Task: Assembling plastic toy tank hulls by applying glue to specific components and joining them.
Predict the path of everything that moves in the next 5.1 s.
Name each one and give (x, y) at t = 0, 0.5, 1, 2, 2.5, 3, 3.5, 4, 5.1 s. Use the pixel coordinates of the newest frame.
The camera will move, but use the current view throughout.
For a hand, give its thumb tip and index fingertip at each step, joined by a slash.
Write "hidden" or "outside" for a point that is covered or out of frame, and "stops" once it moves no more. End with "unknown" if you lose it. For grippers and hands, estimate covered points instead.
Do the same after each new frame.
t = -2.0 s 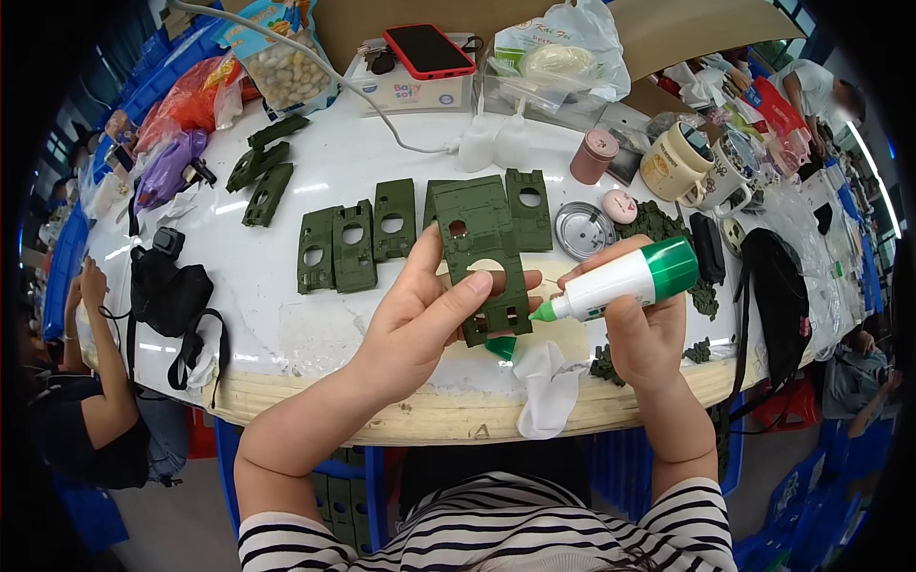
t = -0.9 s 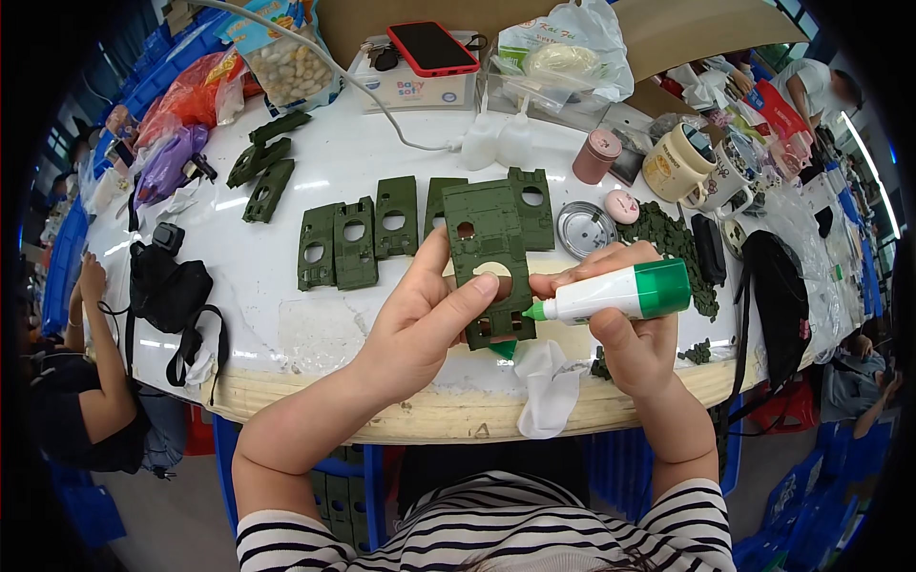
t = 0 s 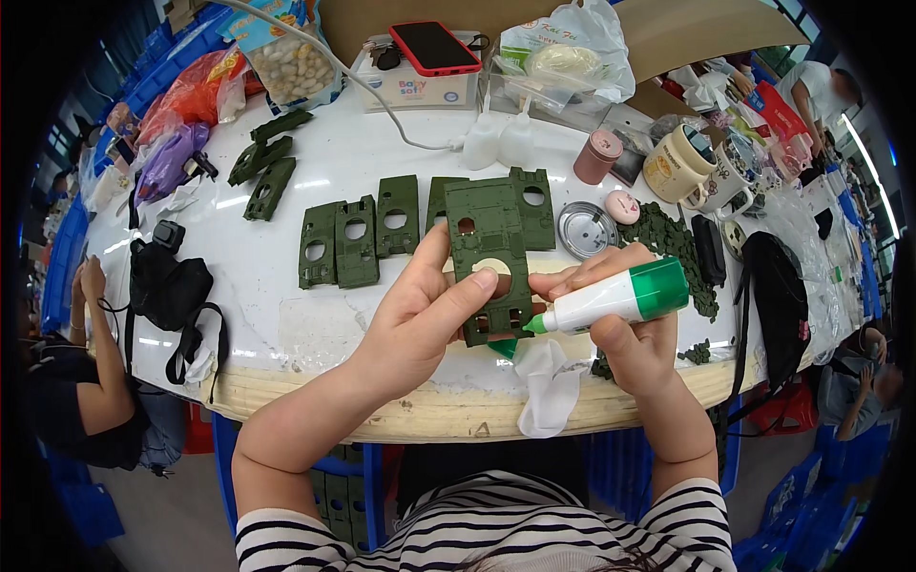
green plastic tank hull: (490, 259) (490, 259) (490, 259) (425, 200) (400, 182) (428, 210) (459, 243) (489, 267) (513, 304)
white and green glue bottle: (613, 297) (612, 297) (613, 298) (464, 416) stops
small round green hatch piece: hidden hidden hidden hidden hidden hidden hidden (634, 253) (587, 251)
left hand: (487, 273)/(484, 214) (487, 273)/(486, 217) (486, 272)/(482, 217) (420, 210)/(435, 172) (408, 194)/(413, 162) (441, 229)/(441, 187) (463, 271)/(471, 215) (493, 302)/(500, 240) (510, 312)/(527, 263)
right hand: (587, 329)/(578, 281) (587, 327)/(578, 279) (585, 327)/(575, 283) (471, 403)/(441, 387) unknown

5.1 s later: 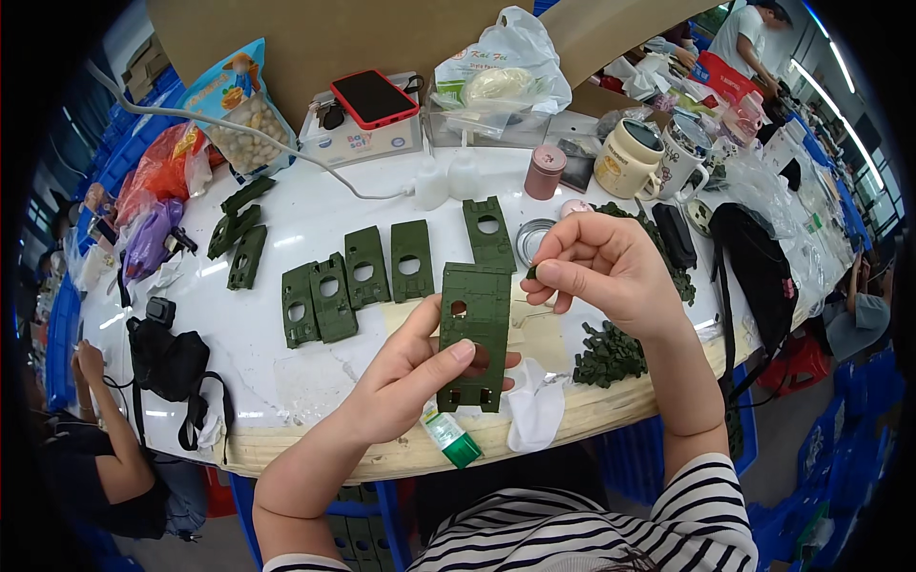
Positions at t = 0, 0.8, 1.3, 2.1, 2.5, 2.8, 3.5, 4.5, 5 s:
green plastic tank hull: (474, 335) (489, 353) (490, 354) (492, 361) stops
small round green hatch piece: (532, 272) (545, 265) (554, 259) (517, 318) (505, 334) (502, 345) stops
left hand: (469, 343)/(484, 293) (487, 364)/(504, 322) (480, 366)/(498, 309) (494, 373)/(510, 331) (487, 371)/(506, 325) (493, 377)/(511, 332) stops
right hand: (543, 269)/(536, 265) (525, 313)/(524, 303) (566, 263)/(557, 250) (533, 315)/(528, 301) (518, 338)/(524, 325) (523, 349)/(526, 338) (517, 352)/(519, 341) (510, 347)/(527, 333) (512, 340)/(526, 330)

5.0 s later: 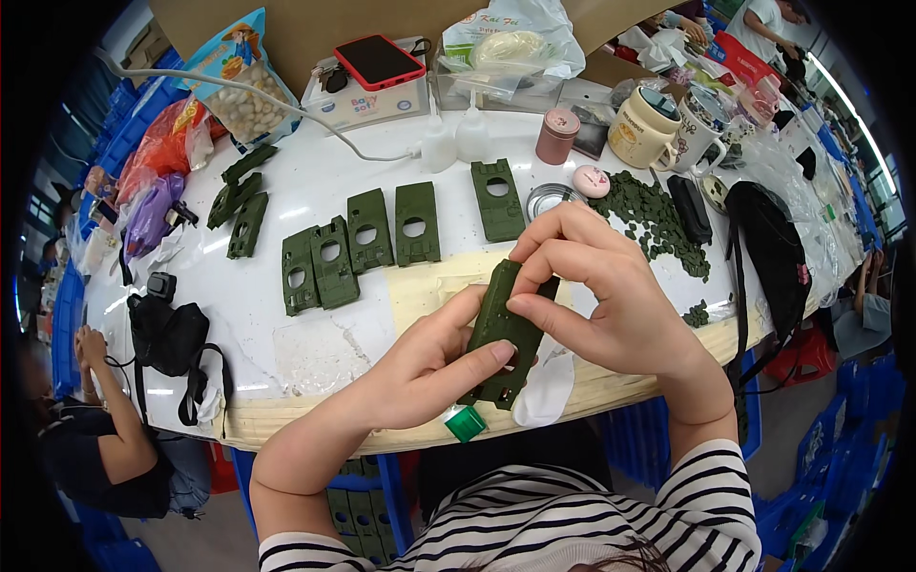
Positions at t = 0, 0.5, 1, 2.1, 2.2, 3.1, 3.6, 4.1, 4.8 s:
green plastic tank hull: (507, 330) (508, 323) (512, 331) (506, 335) (506, 331) (449, 262) (460, 267) (489, 305) (438, 246)
small green plastic cover piece: hidden hidden hidden hidden hidden (592, 306) (605, 274) hidden hidden
left hand: (502, 343)/(522, 298) (502, 336)/(520, 289) (501, 348)/(524, 296) (503, 348)/(520, 298) (499, 346)/(517, 290) (439, 267)/(457, 232) (447, 269)/(465, 232) (495, 383)/(504, 258) (431, 308)/(392, 202)
right hand: (523, 305)/(537, 294) (582, 244)/(593, 236) (520, 303)/(528, 276) (530, 284)/(536, 274) (570, 250)/(565, 242) (603, 306)/(607, 300) (618, 283)/(617, 278) (535, 256)/(535, 236) (535, 236)/(538, 214)

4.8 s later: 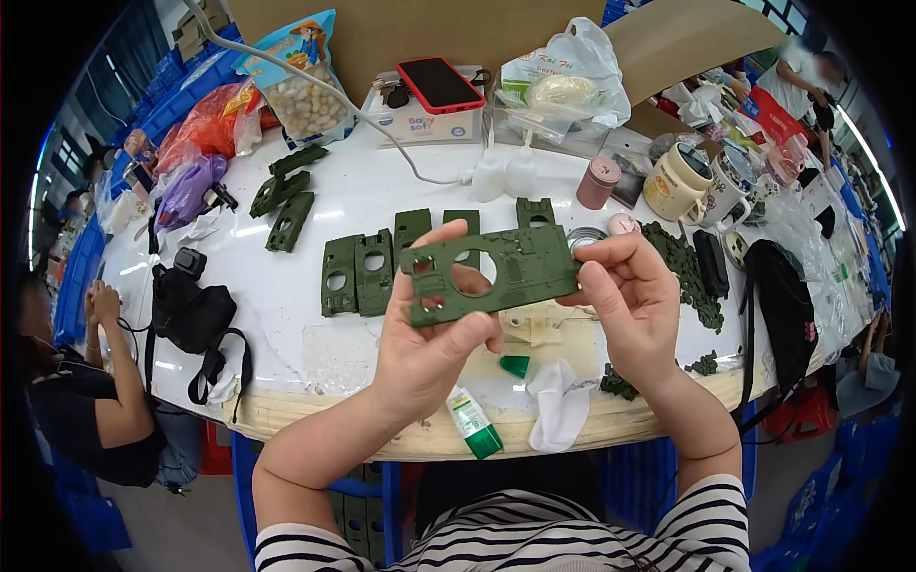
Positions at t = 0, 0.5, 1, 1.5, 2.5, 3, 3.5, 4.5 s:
green plastic tank hull: (491, 273) (515, 329) (532, 348) (536, 352) (543, 359) (540, 357) (535, 351) (531, 345)
small green plastic cover piece: hidden (600, 252) (579, 279) (567, 300) (544, 327) (535, 337) stops
left hand: (480, 328)/(453, 226) (488, 312)/(520, 266) (529, 341)/(545, 295) (527, 346)/(549, 306) (531, 356)/(551, 315) (541, 362)/(562, 329) (543, 366)/(562, 331) (543, 363)/(555, 321)
right hand: (578, 276)/(582, 257) (603, 267)/(611, 255) (586, 292)/(579, 267) (579, 309)/(566, 286) (563, 346)/(565, 330) (557, 347)/(564, 336) (553, 350)/(562, 340) (546, 346)/(560, 338)

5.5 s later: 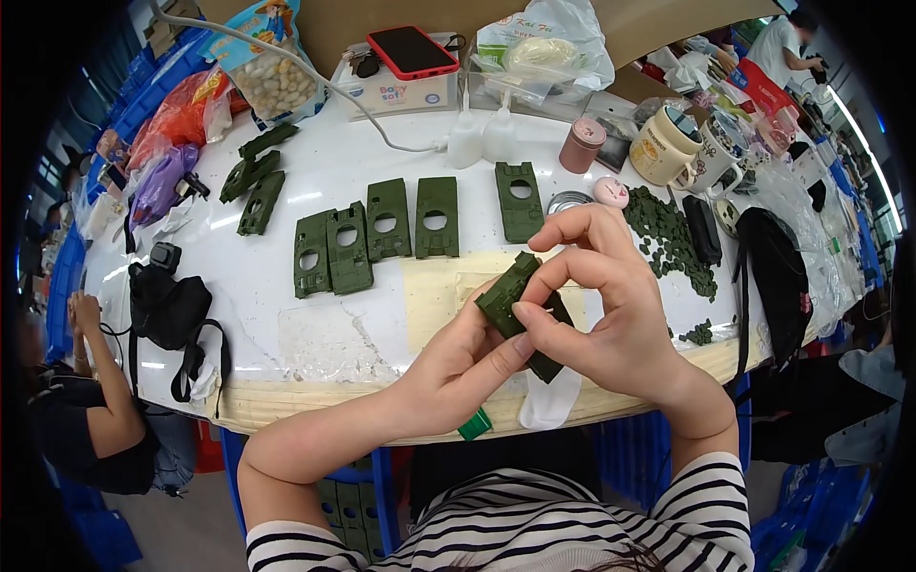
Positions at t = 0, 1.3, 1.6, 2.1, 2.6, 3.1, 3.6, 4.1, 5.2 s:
green plastic tank hull: (512, 315) (530, 358) (529, 358) (526, 354) (508, 320) (508, 319) (512, 324) (503, 335) (502, 245)
small green plastic cover piece: hidden (693, 330) (704, 312) (701, 300) (561, 244) (549, 270) (553, 271) (563, 258) hidden
left hand: (530, 337)/(540, 287) (524, 356)/(542, 313) (523, 354)/(544, 312) (518, 348)/(538, 305) (503, 315)/(514, 267) (502, 321)/(511, 273) (505, 318)/(516, 274) (502, 317)/(518, 276) (483, 352)/(470, 195)
right hand: (534, 313)/(546, 303) (700, 335)/(702, 328) (708, 319)/(712, 314) (707, 310)/(704, 303) (573, 252)/(563, 239) (562, 272)/(551, 268) (564, 269)/(557, 268) (574, 264)/(570, 257) (597, 230)/(591, 224)

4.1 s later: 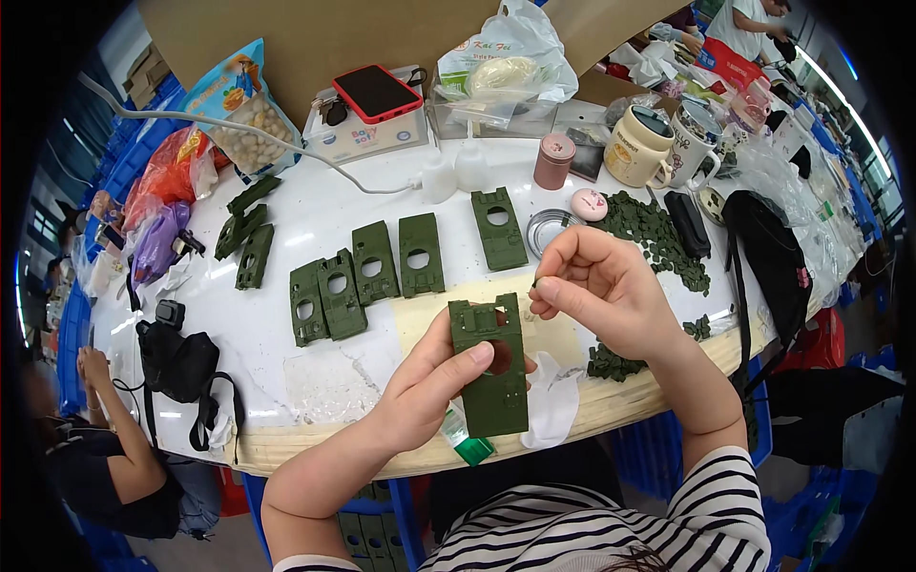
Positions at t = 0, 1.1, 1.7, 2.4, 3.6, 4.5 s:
green plastic tank hull: (490, 365) (473, 283) (434, 290) (450, 311) (458, 318) (445, 308)
small green plastic cover piece: (537, 285) hidden (536, 288) (522, 333) (519, 345) hidden
left hand: (484, 349)/(500, 306) (460, 389)/(439, 237) (445, 310)/(428, 235) (464, 340)/(453, 258) (477, 354)/(464, 271) (454, 339)/(457, 261)
right hand: (548, 289)/(544, 282) (567, 252)/(561, 247) (552, 295)/(538, 278) (534, 342)/(540, 329) (537, 354)/(547, 344) (524, 368)/(519, 338)

